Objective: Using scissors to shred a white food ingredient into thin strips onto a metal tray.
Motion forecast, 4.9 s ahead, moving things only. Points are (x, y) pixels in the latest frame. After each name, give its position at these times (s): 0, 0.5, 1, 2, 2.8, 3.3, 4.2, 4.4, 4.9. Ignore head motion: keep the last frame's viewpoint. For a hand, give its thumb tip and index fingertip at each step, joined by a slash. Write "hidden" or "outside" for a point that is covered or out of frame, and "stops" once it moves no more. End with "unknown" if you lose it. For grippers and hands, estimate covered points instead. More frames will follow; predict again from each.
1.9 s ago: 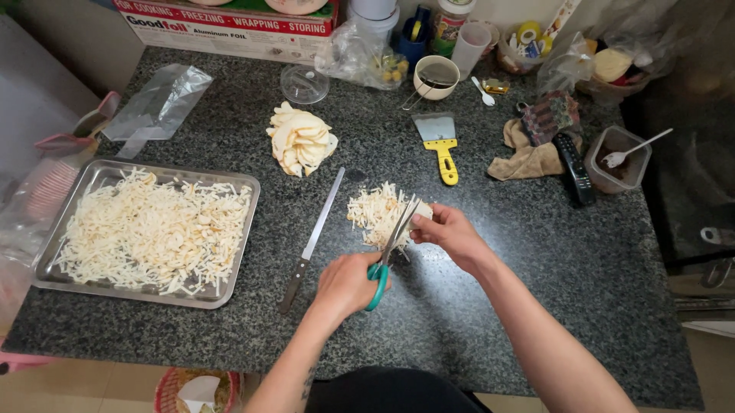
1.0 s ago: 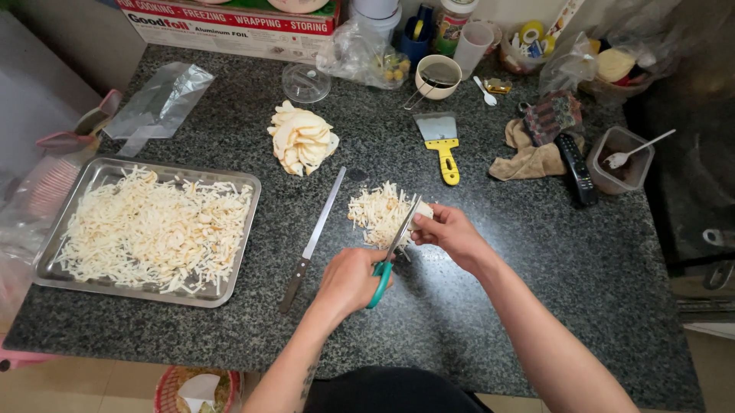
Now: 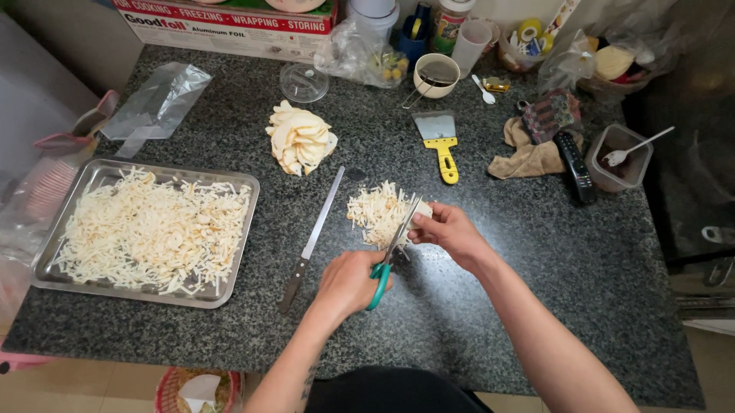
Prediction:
left hand: (391, 280)/(387, 277) (392, 274)/(392, 268) (391, 280)/(384, 277) (392, 278)/(386, 277) (386, 275)/(385, 267) (391, 281)/(386, 272) (390, 279)/(387, 276) (394, 277)/(396, 271) (390, 278)/(385, 262)

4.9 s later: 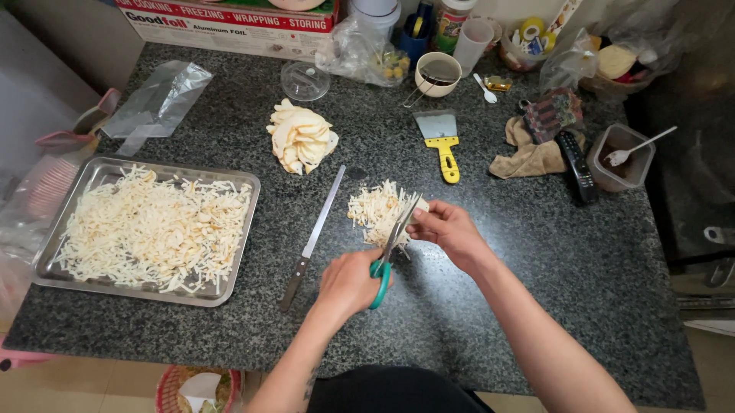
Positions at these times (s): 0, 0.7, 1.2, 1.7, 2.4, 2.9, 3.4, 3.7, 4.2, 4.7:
left hand: (389, 278)/(385, 261) (390, 276)/(384, 276) (392, 275)/(391, 270) (392, 279)/(386, 273) (393, 276)/(385, 278) (395, 274)/(390, 273) (394, 279)/(388, 267) (391, 278)/(386, 273) (391, 277)/(392, 272) (388, 277)/(385, 265)

